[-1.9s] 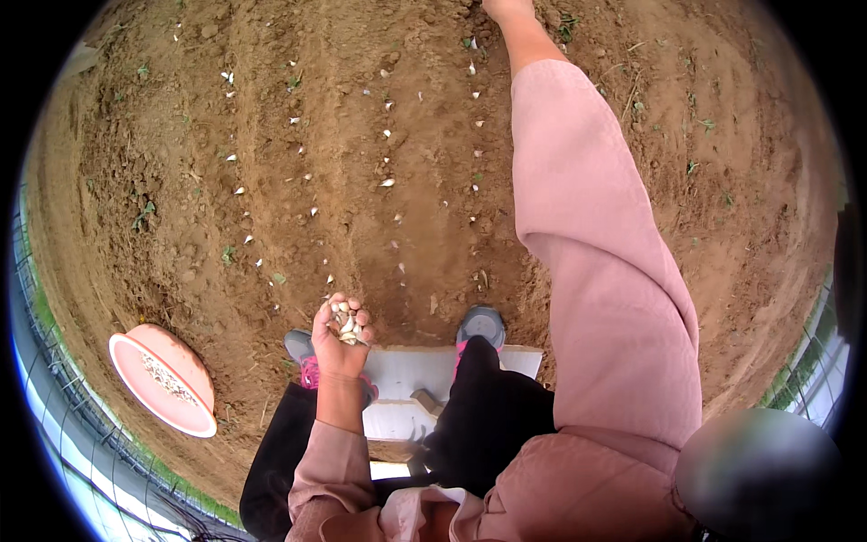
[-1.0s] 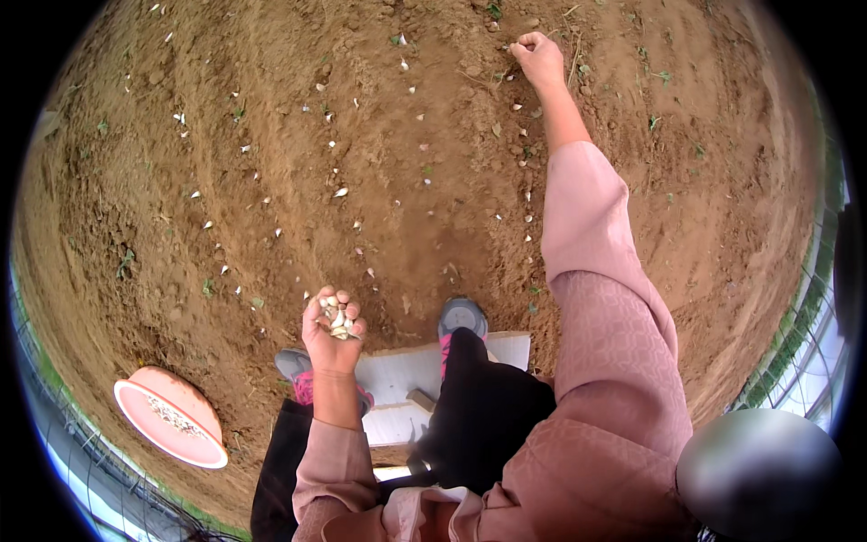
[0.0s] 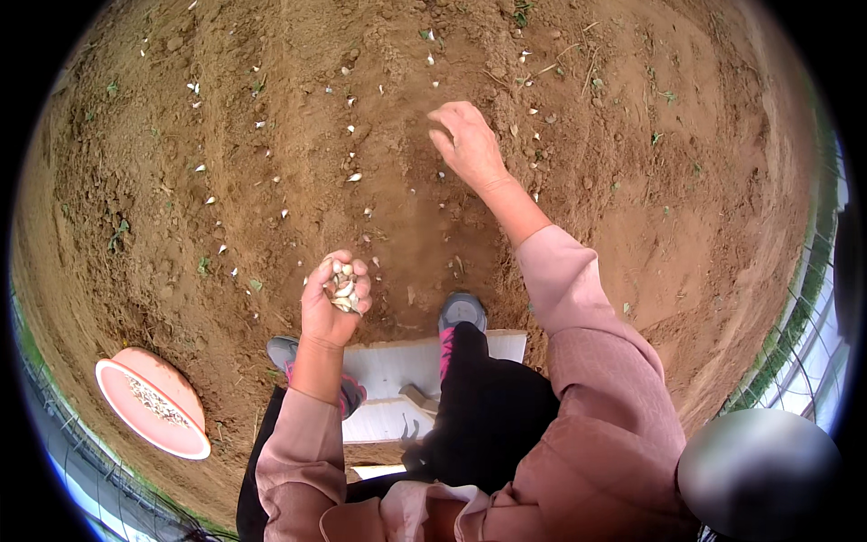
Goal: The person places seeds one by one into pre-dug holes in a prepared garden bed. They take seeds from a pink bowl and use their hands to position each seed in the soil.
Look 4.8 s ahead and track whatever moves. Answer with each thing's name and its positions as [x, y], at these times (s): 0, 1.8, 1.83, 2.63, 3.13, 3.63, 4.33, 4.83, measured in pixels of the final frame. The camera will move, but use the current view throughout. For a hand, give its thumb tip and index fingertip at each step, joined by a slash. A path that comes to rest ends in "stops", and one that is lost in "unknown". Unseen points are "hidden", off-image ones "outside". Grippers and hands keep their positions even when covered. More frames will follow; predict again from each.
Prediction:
handful of garlic cloves: [343, 286] [229, 377] [227, 377] [233, 434] [238, 440] [243, 438] [258, 426] [258, 415]
left hand: [325, 262]/[344, 259] [213, 363]/[226, 359] [213, 364]/[225, 360] [216, 424]/[224, 420] [222, 430]/[231, 425] [227, 427]/[237, 422] [238, 414]/[248, 407] [240, 401]/[250, 396]
right hand: [439, 132]/[436, 118] [561, 106]/[572, 84] [560, 123]/[570, 100] [499, 200]/[489, 187] [473, 109]/[481, 78] [482, 326]/[466, 312] [417, 290]/[412, 283] [397, 79]/[397, 58]

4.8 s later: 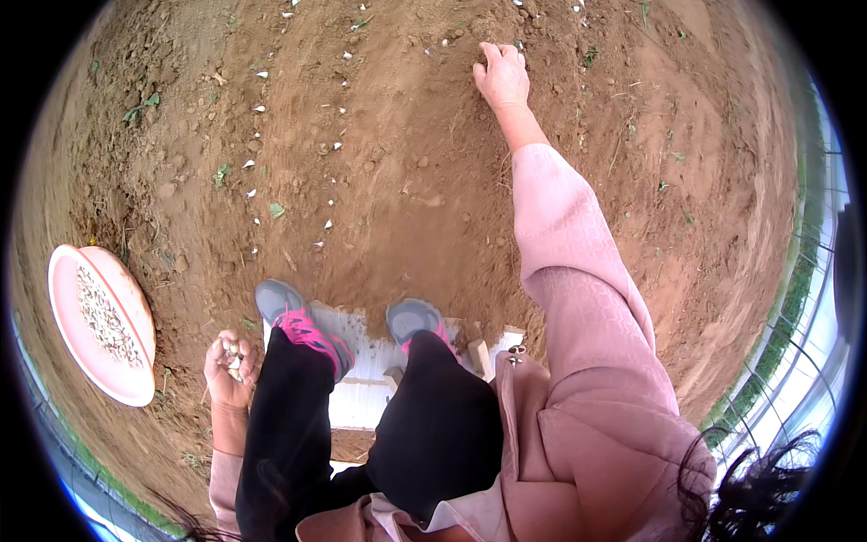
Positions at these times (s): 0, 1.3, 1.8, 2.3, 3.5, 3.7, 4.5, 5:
left hand: [215, 340]/[229, 337] [228, 347]/[242, 344] [233, 345]/[248, 342] [232, 352]/[247, 349] [227, 359]/[240, 355] [228, 356]/[242, 353] [226, 342]/[238, 338] [224, 343]/[236, 343]
right hand: [476, 69]/[481, 53] [378, 63]/[376, 48] [340, 256]/[323, 239] [280, 199]/[271, 189] [254, 120]/[250, 97] [230, 126]/[228, 102] [345, 119]/[346, 98] [455, 99]/[466, 77]

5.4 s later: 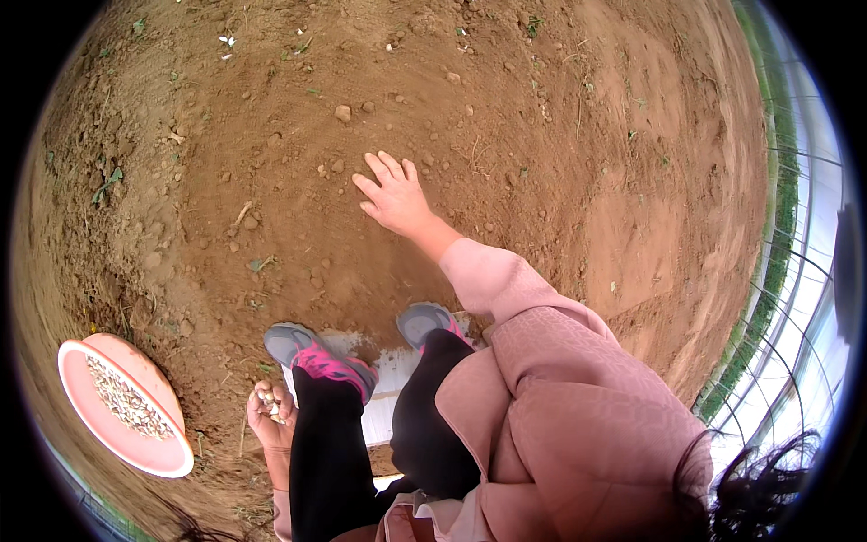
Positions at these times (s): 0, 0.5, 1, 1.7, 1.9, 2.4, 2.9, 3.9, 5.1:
pink bowl of garlic cloves: [126, 404] [126, 404] [126, 404] [126, 404] [126, 404] [126, 404] [126, 404] [126, 404] [47, 187]
handful of garlic cloves: [268, 404] [268, 408] [267, 408] [270, 393] [254, 387] [150, 305] [279, 270] hidden hidden
left hand: [251, 393]/[263, 390] [247, 396]/[258, 392] [245, 393]/[257, 387] [249, 382]/[258, 374] [233, 380]/[239, 371] [115, 315]/[113, 293] [234, 466]/[181, 442] [226, 454]/[231, 433] [52, 245]/[55, 239]
right hand: [369, 203]/[364, 173] [495, 173]/[517, 158] [530, 246]/[555, 233] [362, 263]/[353, 244] [346, 295]/[336, 280] [145, 248]/[134, 267] [282, 194]/[249, 219] [397, 168]/[379, 159] [452, 307]/[451, 302]

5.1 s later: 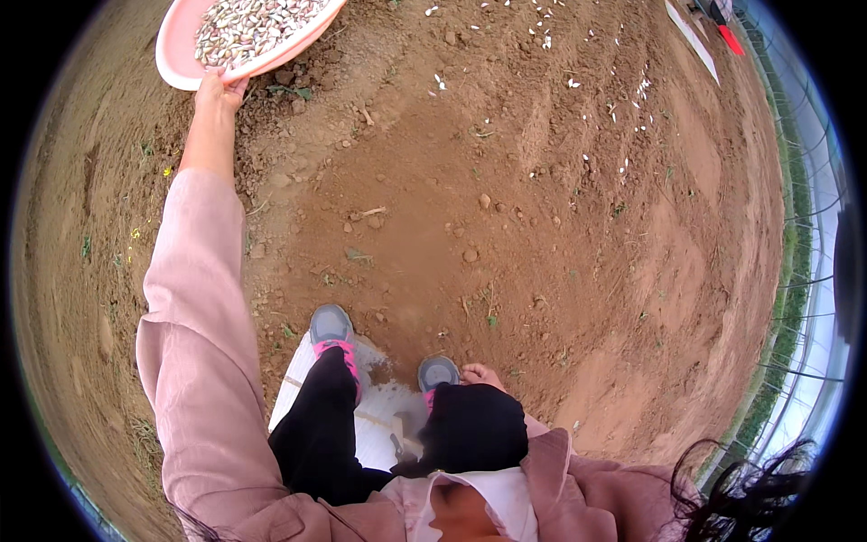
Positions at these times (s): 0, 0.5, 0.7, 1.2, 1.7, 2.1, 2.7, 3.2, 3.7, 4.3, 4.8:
pink bowl of garlic cloves: [247, 27] [271, 8] [281, 1] stops
white board with wooden trim: hidden [291, 510] [291, 510] [291, 510] [291, 509] outside hidden [667, 347] [501, 290] [465, 284] [470, 266]
left hand: [216, 71]/[218, 70] [195, 310]/[190, 299] [297, 478]/[293, 469] [306, 468]/[299, 467] [272, 474]/[271, 473] outside unknown
right hand: [461, 377]/[460, 374] [488, 383]/[485, 382] [505, 374]/[502, 372] [536, 354]/[534, 350] [547, 338]/[547, 335] [524, 294]/[522, 288] outside [579, 423]/[598, 375] [523, 348]/[520, 336] [466, 368]/[463, 370] [483, 383]/[476, 383]

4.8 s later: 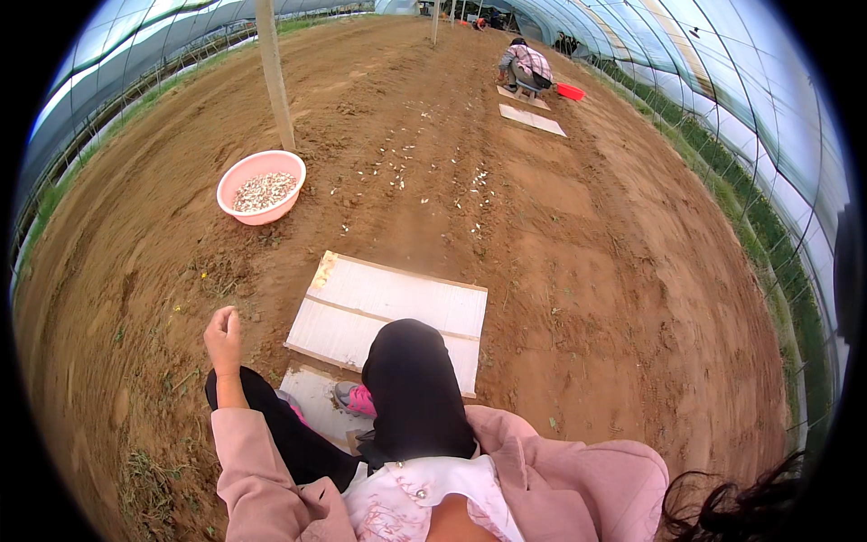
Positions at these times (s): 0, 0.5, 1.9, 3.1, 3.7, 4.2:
small wooden folding stool: hidden [362, 452] [424, 307] [379, 303] stops
left hand: [235, 314]/[234, 311] [227, 308]/[231, 308] [261, 284]/[257, 266] [252, 226]/[244, 225] [273, 217]/[263, 223] [268, 225]/[267, 226]
right hand: [429, 402]/[427, 409] [453, 409]/[451, 416] [436, 315]/[438, 324] [427, 304]/[427, 308] [467, 308]/[468, 314] [459, 314]/[461, 321]

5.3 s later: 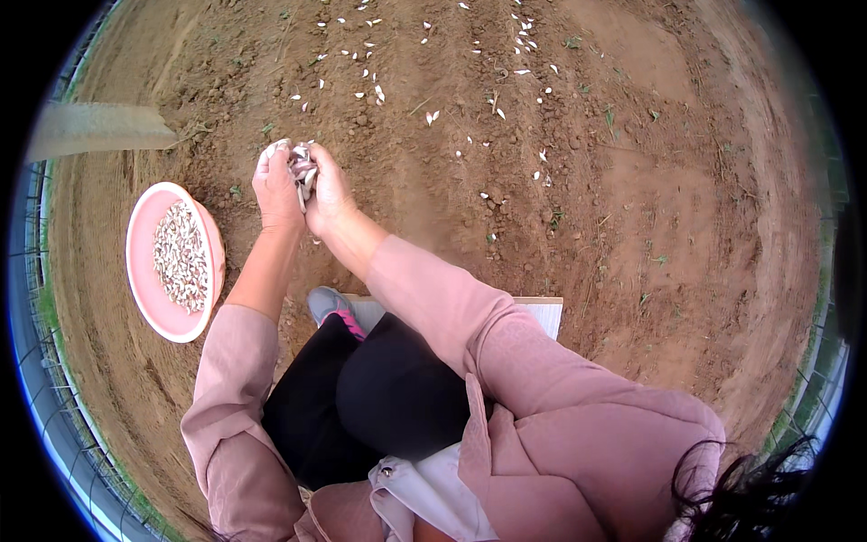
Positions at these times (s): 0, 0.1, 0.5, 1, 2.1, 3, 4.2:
handful of garlic cloves: [301, 171] [311, 160] [368, 195] [335, 237] [344, 286] stops
left hand: [284, 148]/[293, 147] [288, 134]/[298, 132] [283, 131]/[300, 129] [322, 226]/[333, 223] [335, 269]/[346, 267] stops
right hand: [318, 143]/[302, 149] [327, 132]/[313, 138] [377, 168]/[365, 172] [322, 215]/[319, 216] [334, 230]/[335, 224] [328, 246]/[330, 240] [323, 196]/[325, 189]

